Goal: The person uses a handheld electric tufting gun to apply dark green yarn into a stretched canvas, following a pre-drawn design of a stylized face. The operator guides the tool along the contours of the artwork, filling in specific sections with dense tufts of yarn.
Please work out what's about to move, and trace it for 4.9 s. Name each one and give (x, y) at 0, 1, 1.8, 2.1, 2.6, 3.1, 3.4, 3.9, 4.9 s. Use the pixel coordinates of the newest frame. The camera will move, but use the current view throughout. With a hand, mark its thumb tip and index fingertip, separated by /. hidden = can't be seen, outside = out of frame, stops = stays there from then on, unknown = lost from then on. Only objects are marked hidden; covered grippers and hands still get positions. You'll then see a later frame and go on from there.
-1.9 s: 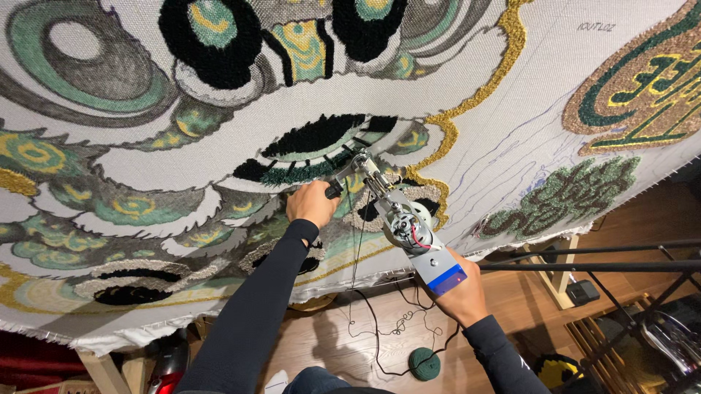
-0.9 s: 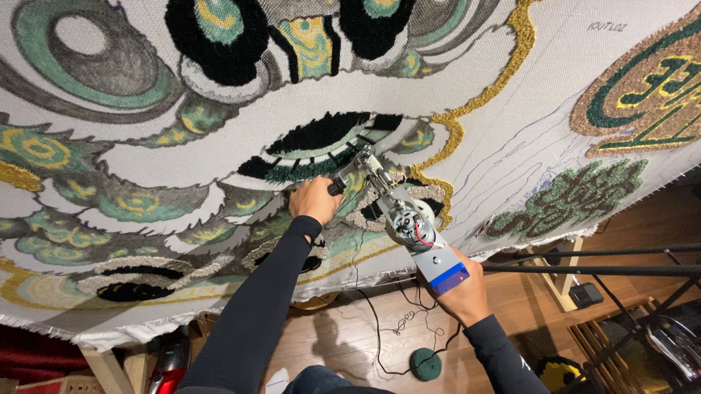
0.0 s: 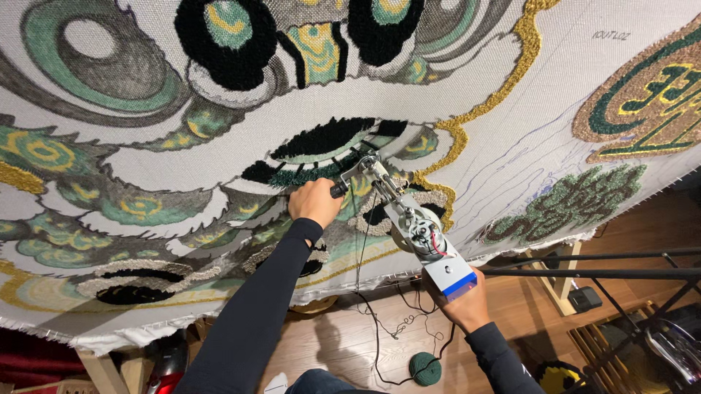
silver and blue electric tufting gun: (417, 229) (413, 228) (411, 227) (421, 225) (474, 244) (478, 251) (472, 252) (470, 249) (452, 236)
left hand: (339, 197)/(333, 200) (338, 196)/(330, 193) (337, 196)/(331, 189) (357, 202)/(350, 200) (409, 225)/(406, 238) (412, 230)/(413, 232) (407, 239)/(404, 241) (407, 236)/(398, 244) (384, 219)/(371, 223)
right hand: (424, 280)/(430, 271) (419, 276)/(428, 255) (418, 275)/(427, 257) (430, 281)/(434, 270) (492, 301)/(488, 308) (497, 308)/(496, 313) (490, 307)/(492, 311) (486, 302)/(487, 305) (459, 287)/(470, 268)

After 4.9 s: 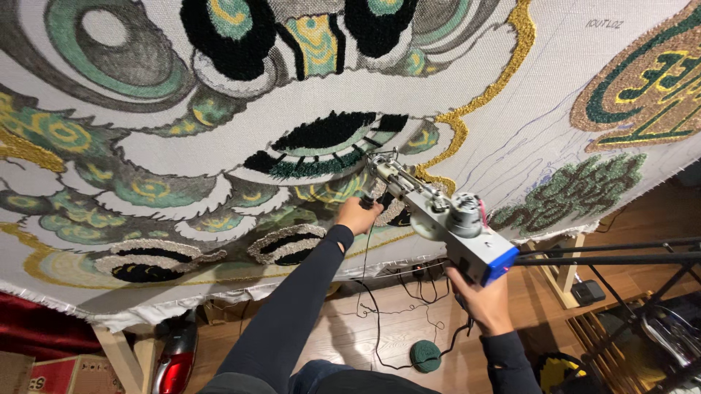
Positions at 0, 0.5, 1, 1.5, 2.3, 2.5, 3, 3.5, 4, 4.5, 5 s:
silver and blue electric tufting gun: (445, 222) (416, 211) (410, 212) (409, 214) (407, 211) (406, 212) (406, 214) (429, 215) (479, 239) (474, 240) (470, 242)
left hand: (381, 206)/(368, 211) (351, 182)/(341, 184) (348, 179)/(339, 183) (349, 178)/(337, 181) (347, 175)/(335, 179) (347, 175)/(335, 179) (346, 177)/(336, 183) (379, 197)/(369, 196) (415, 219)/(412, 219) (414, 224)/(409, 226) (410, 231)/(406, 233)
right hand: (448, 269)/(459, 252) (419, 257)/(428, 250) (412, 257)/(424, 248) (410, 258)/(420, 245) (408, 258)/(419, 241) (408, 260)/(419, 239) (406, 261)/(419, 242) (439, 270)/(448, 250) (495, 295)/(492, 305) (490, 295)/(490, 297) (484, 296)/(486, 299)

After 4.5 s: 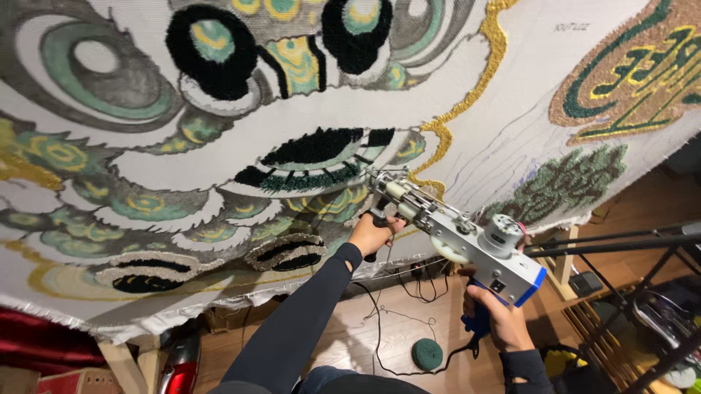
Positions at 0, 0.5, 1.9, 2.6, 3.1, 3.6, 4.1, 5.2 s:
silver and blue electric tufting gun: (458, 236) (454, 239) (448, 235) (407, 216) (399, 211) (397, 210) (396, 211) (402, 213)
left hand: (401, 224)/(397, 226) (398, 231)/(395, 233) (397, 224)/(394, 224) (331, 200)/(323, 198) (323, 191)/(316, 193) (321, 188)/(313, 193) (322, 189)/(315, 194) (334, 195)/(326, 194)
right hand: (473, 288)/(474, 290) (468, 290)/(470, 292) (460, 280)/(461, 280) (415, 260)/(419, 247) (404, 254)/(414, 248) (401, 257)/(411, 248) (398, 259)/(410, 250) (404, 262)/(411, 252)

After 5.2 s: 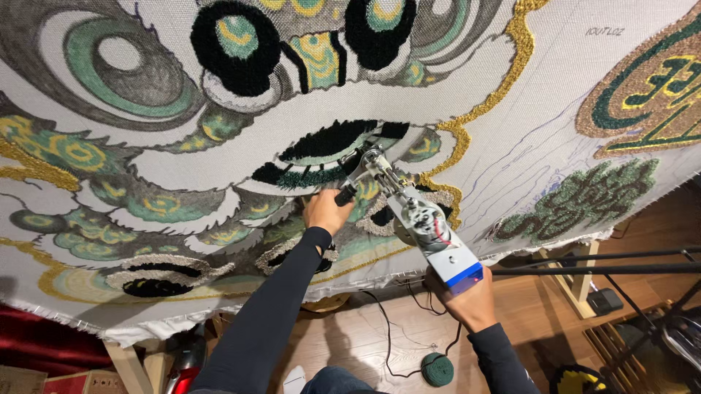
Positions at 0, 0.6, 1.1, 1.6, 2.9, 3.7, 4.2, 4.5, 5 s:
silver and blue electric tufting gun: (425, 223) (477, 243) (493, 249) (484, 252) (474, 244) (434, 225) (430, 222) (428, 220) (425, 219)
left hand: (353, 202)/(345, 201) (417, 230)/(415, 223) (425, 236)/(418, 238) (418, 247)/(413, 251) (417, 243)/(415, 244) (370, 206)/(356, 212) (361, 196)/(351, 198) (361, 195)/(351, 195) (360, 192)/(345, 200)
right hand: (428, 274)/(435, 264) (494, 300)/(488, 300) (511, 307)/(500, 291) (502, 308)/(491, 296) (492, 298)/(488, 295) (441, 277)/(449, 254) (434, 269)/(441, 260) stops

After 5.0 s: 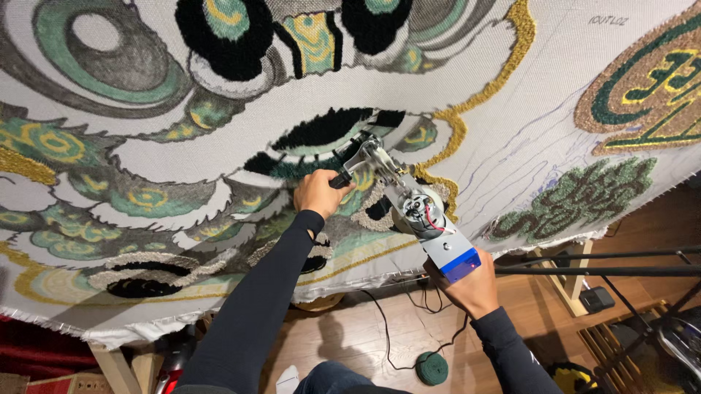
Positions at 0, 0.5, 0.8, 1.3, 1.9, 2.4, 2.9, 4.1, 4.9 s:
silver and blue electric tufting gun: (421, 212) (417, 210) (418, 213) (439, 220) (483, 239) (488, 243) (495, 244) (478, 240) (483, 241)
left hand: (355, 185)/(339, 194) (353, 184)/(340, 187) (354, 185)/(341, 187) (371, 204)/(363, 205) (406, 237)/(420, 224) (426, 225)/(425, 224) (427, 223)/(427, 223) (418, 235)/(413, 239) (423, 237)/(418, 235)
right hand: (427, 263)/(438, 255) (424, 264)/(437, 255) (424, 264)/(433, 255) (447, 275)/(454, 260) (504, 298)/(501, 301) (506, 305)/(505, 312) (514, 306)/(497, 288) (497, 298)/(494, 300) (504, 298)/(499, 301)

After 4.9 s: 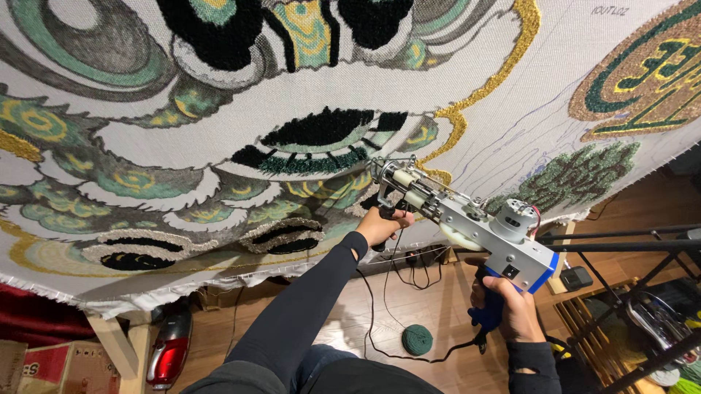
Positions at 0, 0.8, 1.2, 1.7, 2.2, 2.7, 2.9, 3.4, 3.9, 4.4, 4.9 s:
silver and blue electric tufting gun: (471, 224) (468, 221) (468, 220) (470, 222) (469, 222) (468, 221) (468, 221) (463, 217) (444, 199) (424, 191) (422, 188)
left hand: (413, 220)/(408, 218) (410, 217)/(407, 214) (409, 217)/(407, 215) (410, 218)/(405, 217) (409, 219)/(404, 219) (407, 217)/(404, 218) (407, 218)/(405, 217) (404, 213)/(401, 212) (381, 191)/(373, 195) (347, 174)/(337, 170) (346, 166)/(336, 168)
right hand: (489, 279)/(483, 282) (486, 275)/(482, 279) (486, 276)/(483, 279) (489, 277)/(486, 278) (487, 276)/(484, 278) (486, 275)/(484, 274) (487, 276)/(481, 273) (479, 269)/(479, 270) (454, 244)/(452, 248) (432, 241)/(444, 215) (428, 241)/(437, 224)

